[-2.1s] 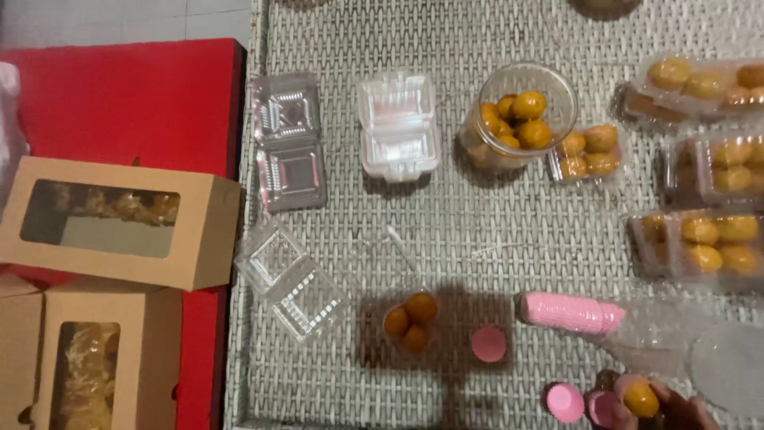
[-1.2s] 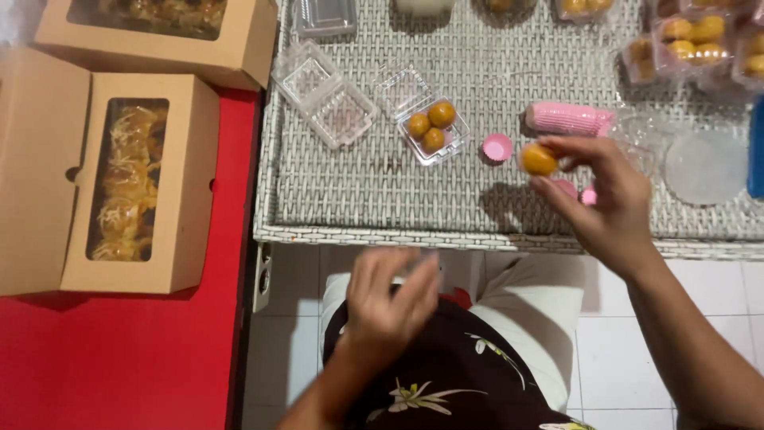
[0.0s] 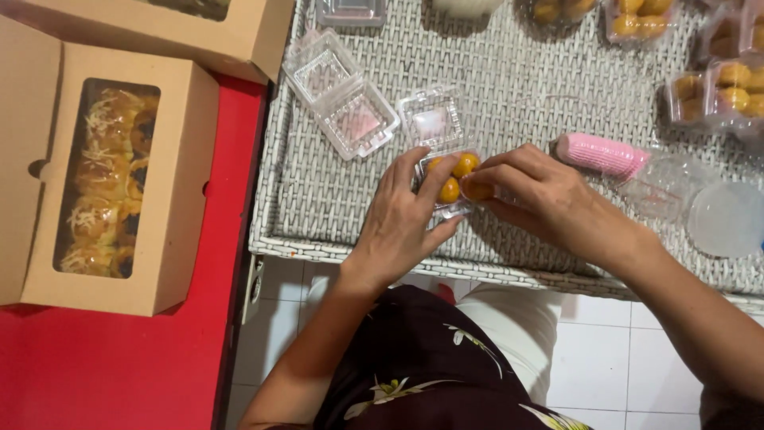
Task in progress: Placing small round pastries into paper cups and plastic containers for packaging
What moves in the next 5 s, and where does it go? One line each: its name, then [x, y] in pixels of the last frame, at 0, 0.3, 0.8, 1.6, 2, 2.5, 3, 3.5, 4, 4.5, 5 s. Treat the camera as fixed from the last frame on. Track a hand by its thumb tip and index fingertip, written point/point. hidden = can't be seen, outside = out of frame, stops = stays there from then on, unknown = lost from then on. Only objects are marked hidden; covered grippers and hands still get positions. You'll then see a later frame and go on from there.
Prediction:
round golden pastry in pink paper cup: [476, 189] [474, 191] [476, 187] [479, 189] [484, 190] [477, 192] [477, 192] [474, 189] [491, 183] [508, 183] [509, 186]
left hand: [458, 218]/[455, 157] [455, 218]/[452, 161] [457, 218]/[450, 164] [458, 220]/[450, 165] [459, 221]/[450, 164] [458, 221]/[449, 164] [459, 220]/[447, 165] [458, 219]/[448, 165] [454, 195]/[445, 153] [468, 191]/[462, 151] [467, 188]/[467, 145]
right hand: [482, 207]/[474, 182] [479, 208]/[471, 185] [490, 214]/[475, 168] [481, 207]/[484, 186] [491, 214]/[490, 185] [484, 207]/[484, 180] [484, 214]/[482, 184] [485, 211]/[479, 186] [494, 206]/[500, 182] [510, 206]/[523, 169] [510, 205]/[520, 174]

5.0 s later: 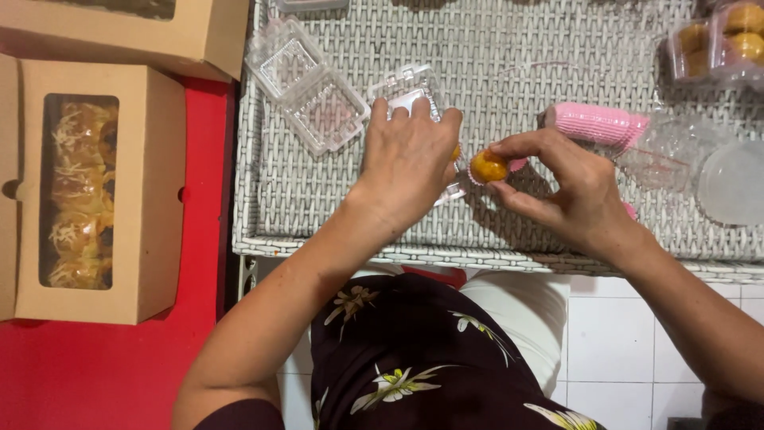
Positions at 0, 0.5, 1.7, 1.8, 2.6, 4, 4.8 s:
round golden pastry in pink paper cup: [488, 166] [469, 163] [457, 170] [460, 168] [451, 174] [446, 176] [445, 178]
left hand: [451, 171]/[448, 125] [463, 166]/[442, 132] [451, 163]/[445, 142] [459, 164]/[444, 143] [454, 188]/[446, 162] [451, 193]/[450, 157] [451, 192]/[446, 164]
right hand: [490, 186]/[499, 152] [473, 184]/[475, 157] [469, 194]/[452, 160] [476, 195]/[457, 154] [469, 181]/[476, 167] [465, 189]/[464, 173] [459, 163]/[456, 148]

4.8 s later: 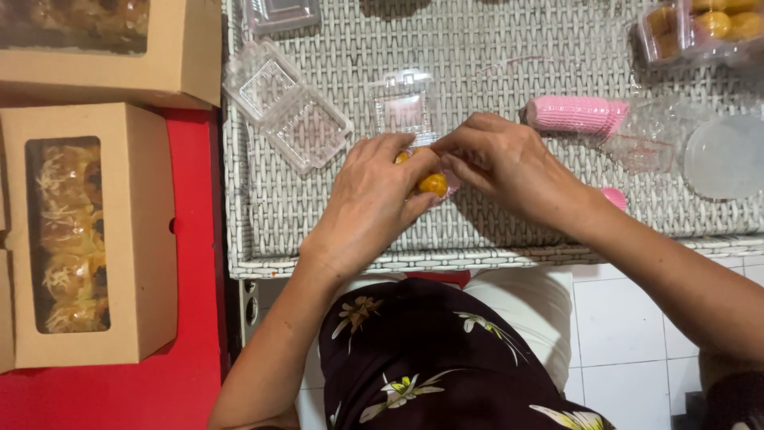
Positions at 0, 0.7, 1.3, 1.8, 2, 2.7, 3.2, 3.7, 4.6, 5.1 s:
round golden pastry in pink paper cup: [433, 184] [432, 186] [428, 189] [426, 188] [425, 188] [428, 191] [424, 194] [414, 191] [407, 190] [405, 190]
clear plastic clamshell container with pastries: [409, 137] [405, 139] [408, 144] [410, 146] [409, 146] [414, 145] [426, 153] [418, 164] [395, 157] [396, 153]
left hand: [441, 197]/[433, 170] [440, 200]/[433, 176] [437, 204]/[429, 182] [433, 201]/[427, 185] [436, 203]/[429, 178] [432, 218]/[432, 177] [425, 216]/[426, 184] [427, 234]/[413, 157] [425, 214]/[380, 149] [420, 213]/[379, 157]
right hand: [445, 168]/[441, 154] [448, 171]/[439, 155] [452, 175]/[452, 170] [446, 200]/[448, 189] [450, 197]/[450, 180] [447, 204]/[450, 178] [441, 208]/[442, 196] [438, 207]/[440, 199] [427, 202]/[427, 192] [420, 203]/[413, 189]

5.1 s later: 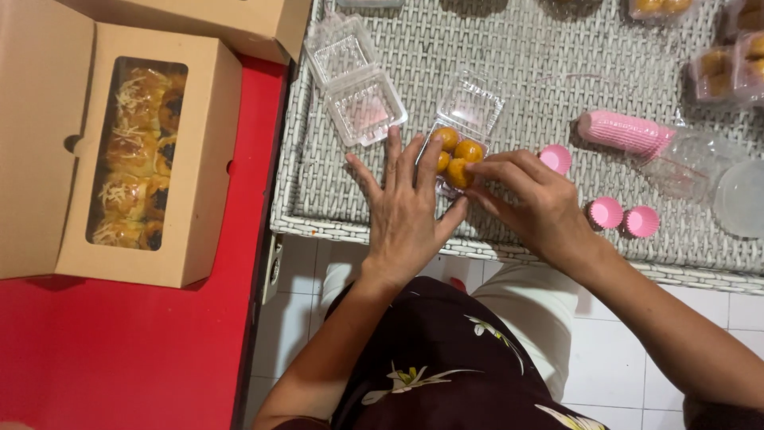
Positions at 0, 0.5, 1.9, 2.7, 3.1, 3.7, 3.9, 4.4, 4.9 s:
round golden pastry in pink paper cup: [460, 173] [459, 171] [460, 173] [460, 169] [473, 170] [478, 179] [475, 181] [469, 176] [464, 173]
left hand: [462, 202]/[439, 138] [460, 204]/[435, 137] [468, 203]/[430, 136] [472, 204]/[430, 139] [464, 195]/[425, 145] [455, 195]/[465, 165] [460, 198]/[465, 169] [450, 192]/[455, 162] [438, 194]/[443, 166]
right hand: [470, 188]/[469, 172] [462, 179]/[495, 158] [456, 182]/[468, 157] [460, 178]/[471, 157] [468, 185]/[481, 156] [473, 195]/[488, 163] [473, 196]/[484, 166] [468, 199]/[478, 164] [466, 196]/[476, 166]

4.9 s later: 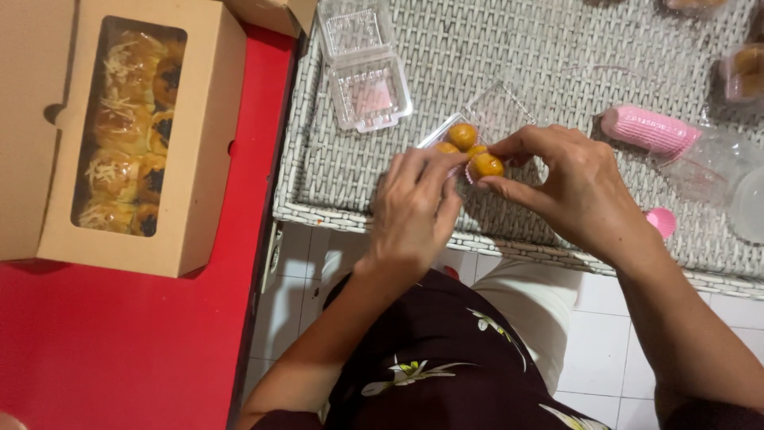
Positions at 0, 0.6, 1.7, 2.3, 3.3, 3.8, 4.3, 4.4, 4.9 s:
round golden pastry in pink paper cup: [485, 167] [469, 176] [472, 180] [464, 185] stops
left hand: [453, 187]/[460, 158] [450, 200]/[443, 171] [467, 191]/[474, 160] [460, 195]/[465, 171] stops
right hand: [485, 191]/[497, 160] [466, 195]/[478, 167] [489, 195]/[490, 176] [489, 188]/[490, 178] [486, 168]/[496, 164] [471, 179]/[480, 162] [473, 194]/[476, 168] stops

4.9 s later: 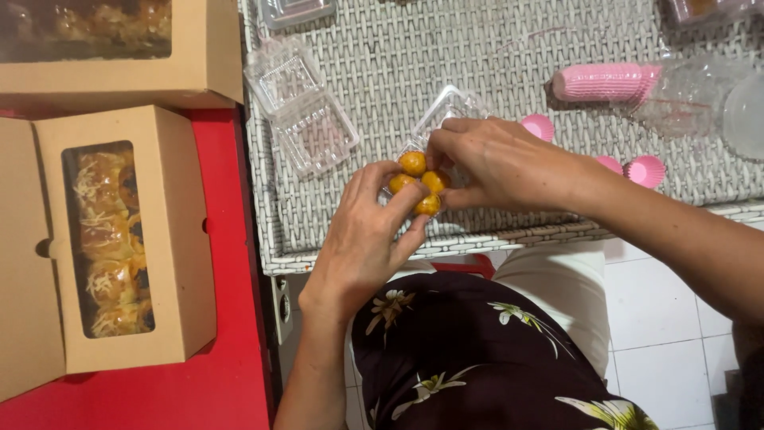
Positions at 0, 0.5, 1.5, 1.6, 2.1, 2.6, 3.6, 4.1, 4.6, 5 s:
round golden pastry in pink paper cup: [426, 204] [426, 205] [434, 206] [434, 206] [434, 206] [456, 210] stops
clear plastic clamshell container with pastries: [436, 152] [437, 154] [446, 158] [447, 158] [453, 160] [445, 165] stops
left hand: [426, 217]/[422, 192] [427, 218]/[420, 197] [437, 189]/[431, 176] [439, 186]/[431, 172] [409, 183]/[422, 164] [417, 206]/[421, 180] [459, 230]/[441, 189] [466, 222]/[440, 201] [464, 230]/[444, 202] [462, 233]/[444, 202]
right hand: [443, 204]/[441, 172] [442, 204]/[445, 174] [471, 196]/[471, 184] [470, 198]/[467, 182] [463, 217]/[461, 208] [457, 226]/[476, 203] [484, 204]/[482, 185] [481, 190]/[478, 180] [491, 194]/[487, 184] [500, 186]/[494, 175]

